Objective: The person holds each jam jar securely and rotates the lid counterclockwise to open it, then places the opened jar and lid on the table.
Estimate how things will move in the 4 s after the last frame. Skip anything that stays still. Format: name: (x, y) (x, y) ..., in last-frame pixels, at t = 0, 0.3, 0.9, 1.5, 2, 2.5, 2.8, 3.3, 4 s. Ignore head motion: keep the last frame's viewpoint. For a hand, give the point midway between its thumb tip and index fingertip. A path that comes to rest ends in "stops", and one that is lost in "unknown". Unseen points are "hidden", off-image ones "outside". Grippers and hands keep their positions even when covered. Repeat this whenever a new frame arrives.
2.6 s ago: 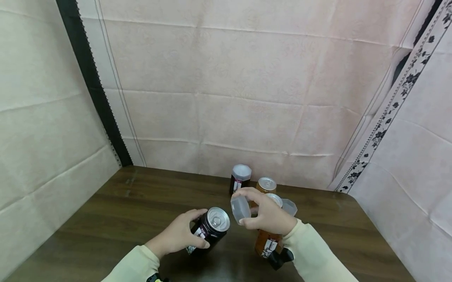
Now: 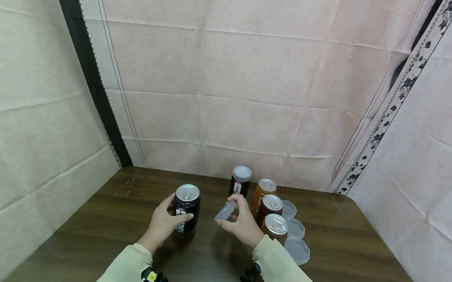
black jar with white label: (186, 208) (184, 206) (181, 203) (180, 199) (179, 196) (179, 195) (179, 194) stops
translucent plastic lid: (226, 211) (225, 210) (221, 208) (216, 204) (214, 203) (212, 203) (210, 204) (207, 204) (205, 203)
left hand: (183, 203) (180, 201) (178, 198) (177, 195) (177, 192) (176, 191) stops
right hand: (221, 210) (220, 210) (218, 207) (214, 203) (212, 202) (210, 204) (208, 205) (205, 205) (203, 204)

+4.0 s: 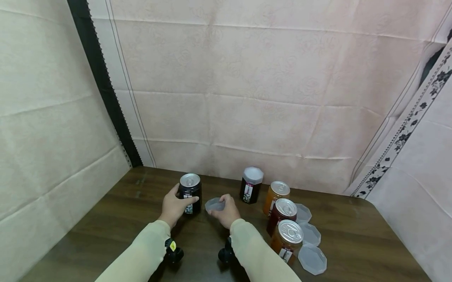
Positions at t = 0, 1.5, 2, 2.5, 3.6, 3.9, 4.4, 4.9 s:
left hand: (187, 190) (188, 190) (188, 190) (188, 191) (182, 189) (181, 187) (194, 188) (211, 190)
right hand: (213, 206) (211, 207) (212, 207) (210, 206) (211, 200) (210, 199) (214, 202) (223, 200)

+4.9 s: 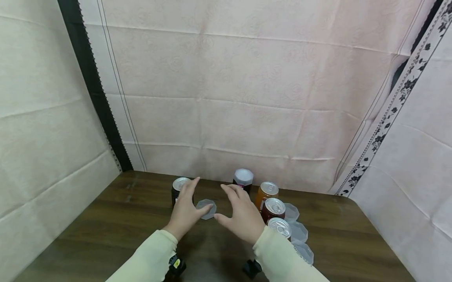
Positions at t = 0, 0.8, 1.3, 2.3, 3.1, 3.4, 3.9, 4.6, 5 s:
left hand: (204, 191) (218, 187) (223, 184) (232, 181) (238, 183) (241, 184) (241, 184) (239, 183) (243, 179)
right hand: (216, 200) (235, 197) (242, 196) (255, 199) stops

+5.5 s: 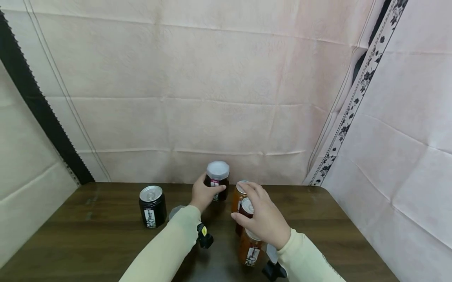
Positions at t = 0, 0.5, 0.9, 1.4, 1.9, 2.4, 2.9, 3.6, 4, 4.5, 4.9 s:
dark jar with pink label: (217, 183) (208, 187) (205, 192) (204, 203) (204, 209) (202, 214) (199, 217) (196, 222) (193, 227) (193, 229) (192, 232)
translucent plastic lid: (218, 169) (209, 172) (207, 178) (209, 193) (212, 202) (212, 209) (210, 212) (207, 217) (202, 221) (204, 225) (204, 227)
left hand: (217, 179) (207, 181) (204, 186) (205, 200) (205, 209) (204, 214) (201, 217) (198, 222) (195, 227) stops
right hand: (233, 199) (231, 198) (224, 201) (217, 203) (215, 205) (208, 205) (201, 208) (199, 216) (195, 222) (196, 226) (195, 228)

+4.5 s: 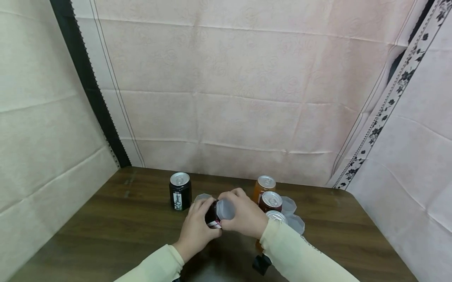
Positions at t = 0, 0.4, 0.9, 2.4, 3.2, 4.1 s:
dark jar with pink label: (215, 214) (214, 216) (212, 220) (205, 222) (188, 219) (175, 220)
translucent plastic lid: (226, 210) (226, 212) (224, 215) (236, 209) (227, 217) (224, 217)
left hand: (217, 214) (217, 215) (216, 219) (201, 222) (187, 217) (173, 212)

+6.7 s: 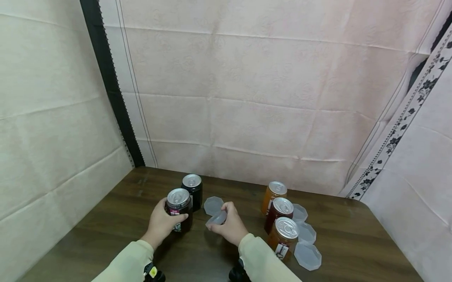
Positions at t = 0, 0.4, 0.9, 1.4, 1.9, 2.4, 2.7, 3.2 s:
translucent plastic lid: (216, 219) (213, 220) (209, 221) (207, 224) (205, 226) stops
right hand: (214, 217) (210, 219) (207, 220) (205, 224) stops

